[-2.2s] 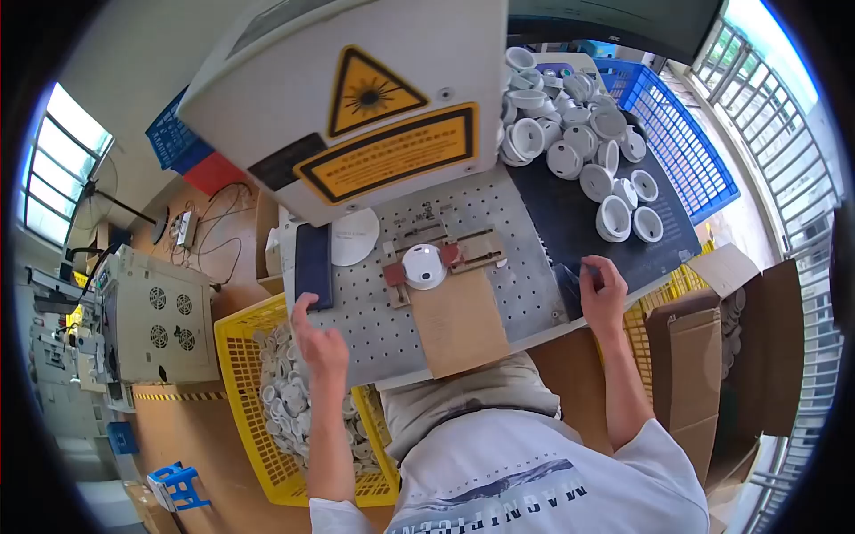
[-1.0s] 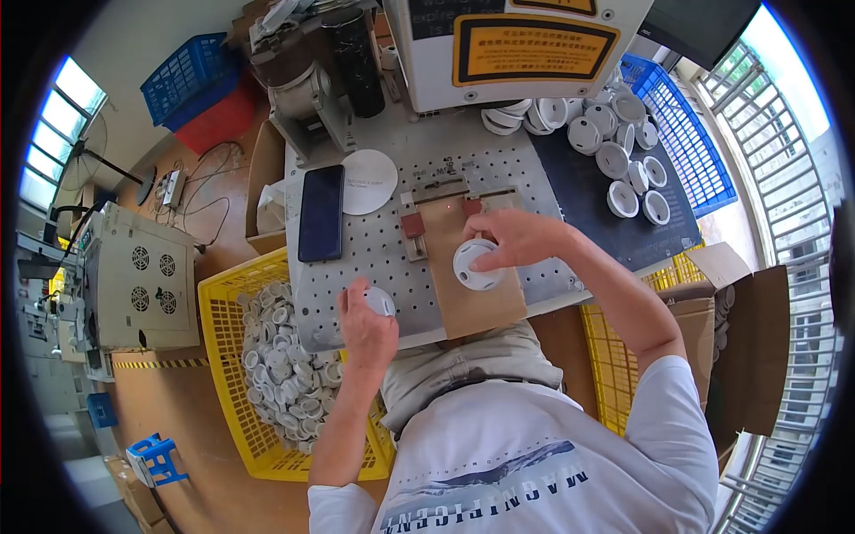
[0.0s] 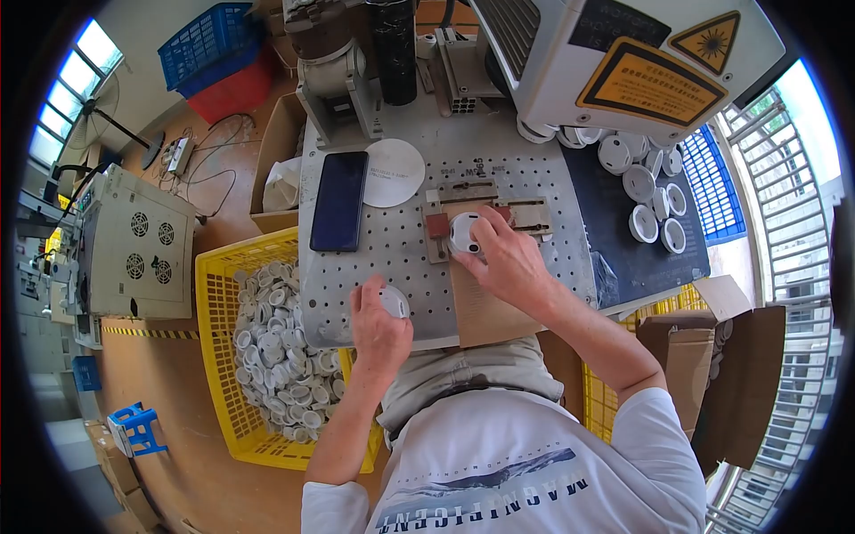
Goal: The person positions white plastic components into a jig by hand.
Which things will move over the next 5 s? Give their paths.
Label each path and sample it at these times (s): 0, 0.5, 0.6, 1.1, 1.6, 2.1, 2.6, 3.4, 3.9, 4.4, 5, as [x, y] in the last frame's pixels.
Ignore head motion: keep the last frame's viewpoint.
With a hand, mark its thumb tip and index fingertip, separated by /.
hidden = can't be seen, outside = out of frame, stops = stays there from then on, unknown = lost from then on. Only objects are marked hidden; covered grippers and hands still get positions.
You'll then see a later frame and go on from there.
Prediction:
white plastic lid: [393, 303] [393, 304] [392, 303] [336, 328] hidden hidden hidden hidden hidden hidden hidden
white plastic lid: [468, 234] [467, 236] [466, 229] [469, 224] [469, 224] [473, 231] [367, 302] [369, 301] [368, 302] [368, 301] [241, 367]
white plastic lid: [644, 223] [644, 223] [644, 223] [644, 223] [646, 230] [546, 267] [507, 263] [470, 241] [467, 225] stops
left hand: [398, 318]/[396, 303] [398, 319]/[395, 304] [399, 318]/[396, 304] [332, 337]/[327, 310] [273, 324]/[259, 297] [485, 256]/[478, 254] [368, 318]/[368, 305] [373, 317]/[370, 309] [374, 318]/[370, 313] [371, 316]/[370, 311] [236, 371]/[225, 357]
right hand: [464, 258]/[482, 236] [467, 260]/[476, 233] [467, 254]/[476, 227] [507, 246]/[519, 233] [643, 243]/[648, 236] [580, 257]/[574, 269] [527, 288]/[522, 248] [468, 263]/[473, 227] [459, 245]/[473, 215] [475, 244]/[494, 212] [666, 235]/[678, 230]

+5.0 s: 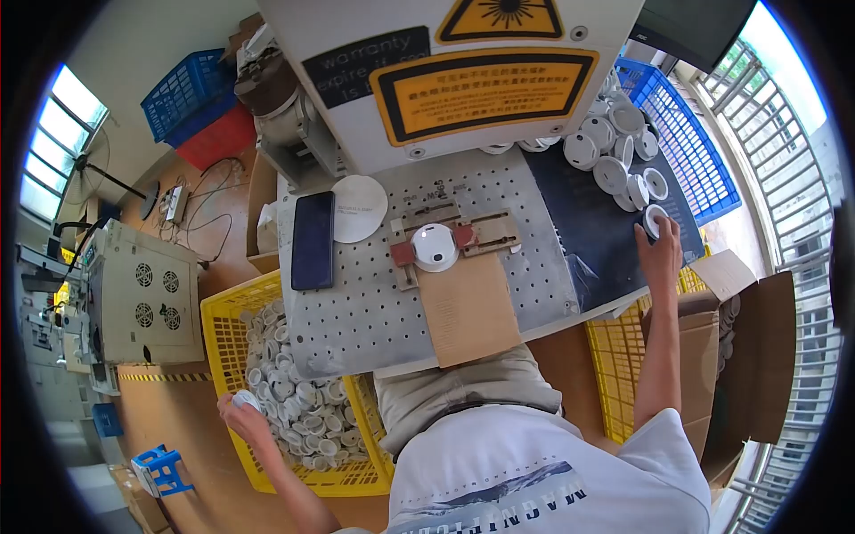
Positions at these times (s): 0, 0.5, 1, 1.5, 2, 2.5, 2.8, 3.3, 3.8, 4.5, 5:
white plastic lid: [434, 247] [432, 243] [355, 323] [348, 328] [349, 330] [348, 331] [333, 346] hidden hidden hidden hidden
white plastic lid: [656, 222] [560, 260] [472, 292] [437, 269] [432, 258] [429, 247] [433, 248] [434, 248] [434, 248] [437, 246] [375, 323]
white plastic lid: hidden hidden hidden hidden hidden hidden hidden [531, 134] [532, 155] [502, 284] [452, 287]
left hand: [241, 406]/[231, 394] [425, 265]/[423, 253] [359, 340]/[357, 332] [347, 347]/[344, 339] [348, 348]/[343, 339] [347, 349]/[341, 339] [328, 359]/[322, 343] [265, 397]/[252, 378] [414, 283]/[410, 279] [448, 268]/[444, 266] [378, 341]/[376, 331]
right hand: [645, 224]/[657, 216] [585, 255]/[579, 271] [497, 291]/[506, 269] [442, 292]/[442, 266] [438, 280]/[440, 256] [431, 266]/[437, 244] [449, 265]/[455, 243] [523, 132]/[526, 106] [543, 175]/[549, 175] [519, 265]/[525, 269] [458, 312]/[467, 288]

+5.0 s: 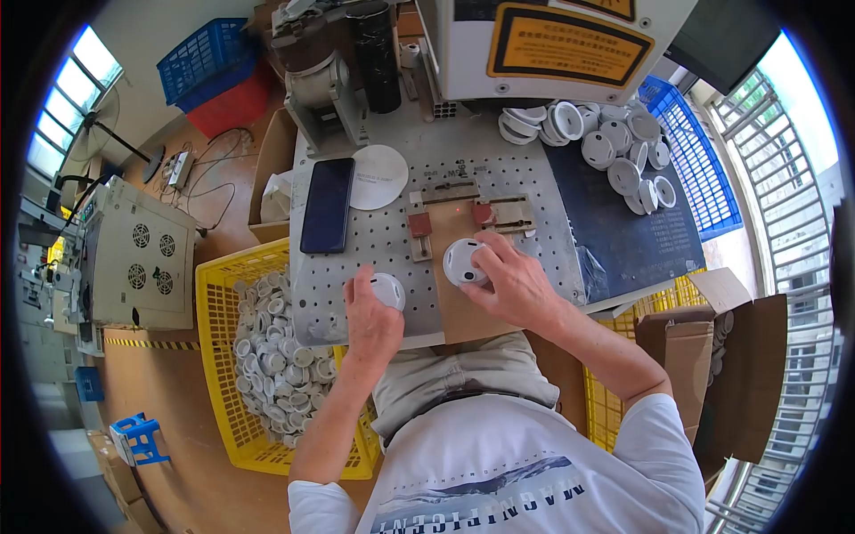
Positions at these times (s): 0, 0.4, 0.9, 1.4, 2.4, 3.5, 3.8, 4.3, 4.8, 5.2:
white plastic lid: [466, 263] [452, 239] [450, 232] [450, 237] [451, 221] stops
heap of white plastic lids: [608, 139] [608, 139] [608, 139] [608, 139] [608, 139] [608, 139] [607, 107] [611, 108] [585, 120] [600, 118]
left hand: [384, 311]/[384, 301] [390, 310]/[388, 306] [385, 311]/[385, 295] [392, 311]/[389, 305] [387, 309]/[386, 300] [586, 307]/[594, 295] [626, 286]/[623, 282] stops
right hand: [472, 286]/[484, 262] [460, 262]/[468, 243] [456, 254]/[464, 231] [458, 257]/[463, 235] [457, 243]/[481, 213] [682, 132]/[678, 135] [656, 135]/[646, 130] [658, 128]/[654, 134] [596, 78]/[594, 84] [602, 77]/[598, 71]

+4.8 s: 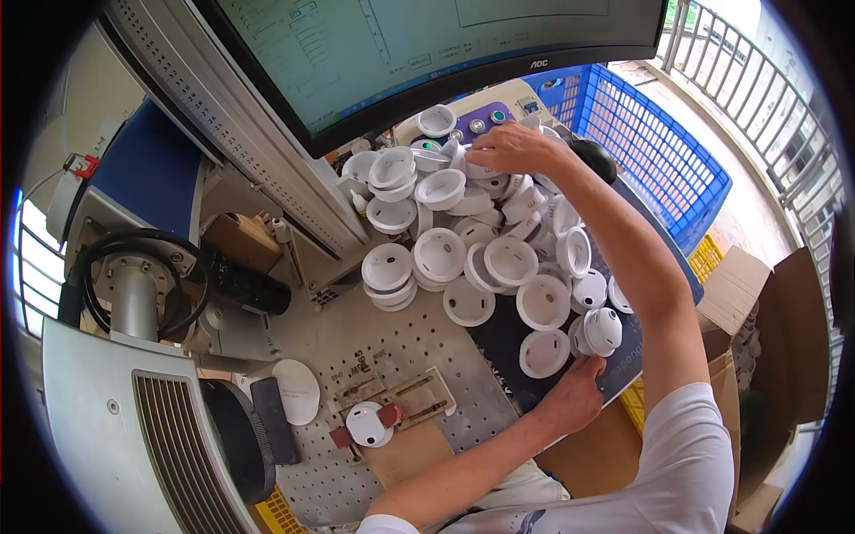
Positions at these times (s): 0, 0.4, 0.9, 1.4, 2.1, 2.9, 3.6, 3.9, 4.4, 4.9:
white plastic lid: hidden hidden hidden hidden hidden hidden [642, 349] [558, 466] [435, 480] [424, 481]
heap of white plastic lids: [481, 220] [483, 236] [492, 232] [497, 235] [491, 241] [520, 271] [520, 251] stops
left hand: [597, 400]/[590, 403] [592, 400]/[592, 394] [610, 395]/[622, 376] [589, 404]/[588, 395] [603, 394]/[608, 382] [596, 407]/[595, 399] [588, 433]/[580, 432] [477, 508]/[483, 494] [348, 505]/[346, 488] [371, 434]/[366, 413]
right hand: [471, 156]/[478, 156] [461, 173]/[458, 160] [381, 156]/[377, 151] [455, 130]/[464, 118] [388, 177]/[392, 154] [416, 266]/[416, 237] [632, 363]/[647, 315] [560, 479]/[560, 450] [461, 493]/[425, 469] [441, 496]/[425, 465]

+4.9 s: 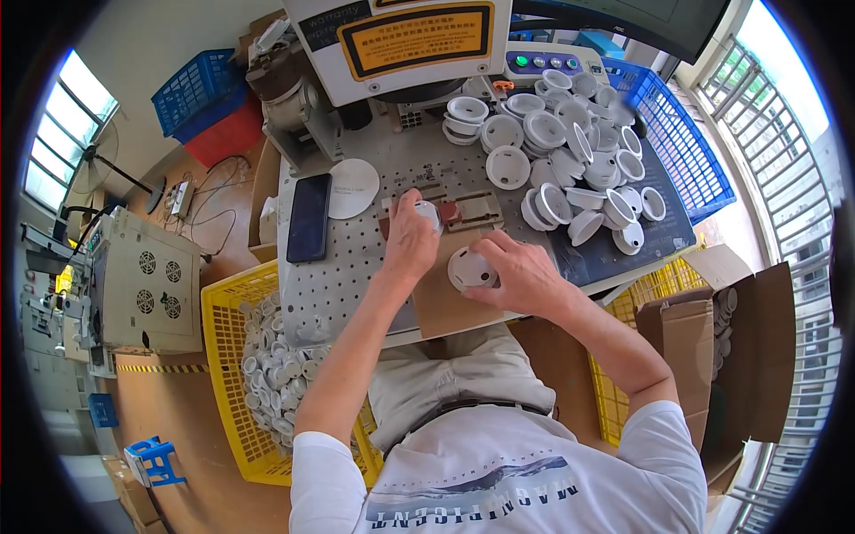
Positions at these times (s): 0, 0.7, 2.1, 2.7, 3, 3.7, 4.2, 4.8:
white plastic lid: [423, 218] [370, 298] [273, 392] hidden hidden hidden hidden hidden
white plastic lid: [472, 270] [432, 259] [418, 222] [418, 222] [422, 217] [371, 300] stops
white plastic lid: [553, 204] [553, 204] [549, 202] [539, 217] [501, 265] [449, 264] [429, 263] [420, 243]
left hand: [422, 230]/[427, 206] [376, 313]/[372, 305] [268, 402]/[256, 381] [356, 272]/[356, 254] [436, 236]/[432, 233] [377, 315]/[373, 306] stops
right hand: [483, 290]/[479, 250] [439, 280]/[440, 249] [523, 231]/[530, 214] [553, 227]/[553, 225] [528, 252]/[527, 247] [452, 284]/[455, 230] [427, 281]/[434, 225] [424, 261]/[422, 228]

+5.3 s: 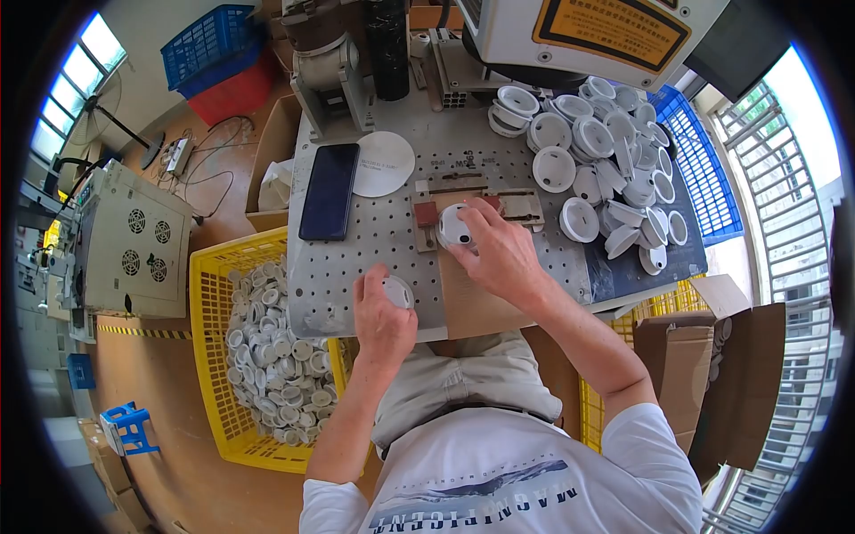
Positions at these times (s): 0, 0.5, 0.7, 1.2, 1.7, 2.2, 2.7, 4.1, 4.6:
white plastic lid: [397, 294] [396, 294] [396, 294] [361, 329] hidden hidden hidden hidden hidden
white plastic lid: [457, 227] [456, 212] [458, 213] [461, 213] [461, 213] [461, 212] [386, 293] [264, 373] hidden
white plastic lid: [578, 220] [578, 220] [578, 220] [578, 220] [577, 223] [545, 259] [489, 261] [464, 214] [464, 214]
white plastic lid: [553, 170] [553, 170] [553, 170] [553, 170] [553, 170] [553, 170] [553, 170] [551, 169] [529, 216]
left hand: [400, 309]/[399, 297] [403, 310]/[399, 302] [402, 309]/[397, 301] [354, 337]/[354, 313] [246, 353]/[234, 329] [476, 235]/[471, 232] [388, 309]/[388, 299] [257, 380]/[245, 362] [395, 271]/[389, 269]
right hand: [458, 248]/[468, 218] [455, 237]/[467, 206] [466, 234]/[491, 206] [494, 246]/[514, 230] [586, 237]/[591, 234] [574, 286]/[581, 258] [499, 287]/[500, 256] [541, 182]/[564, 147] [532, 236]/[546, 189]

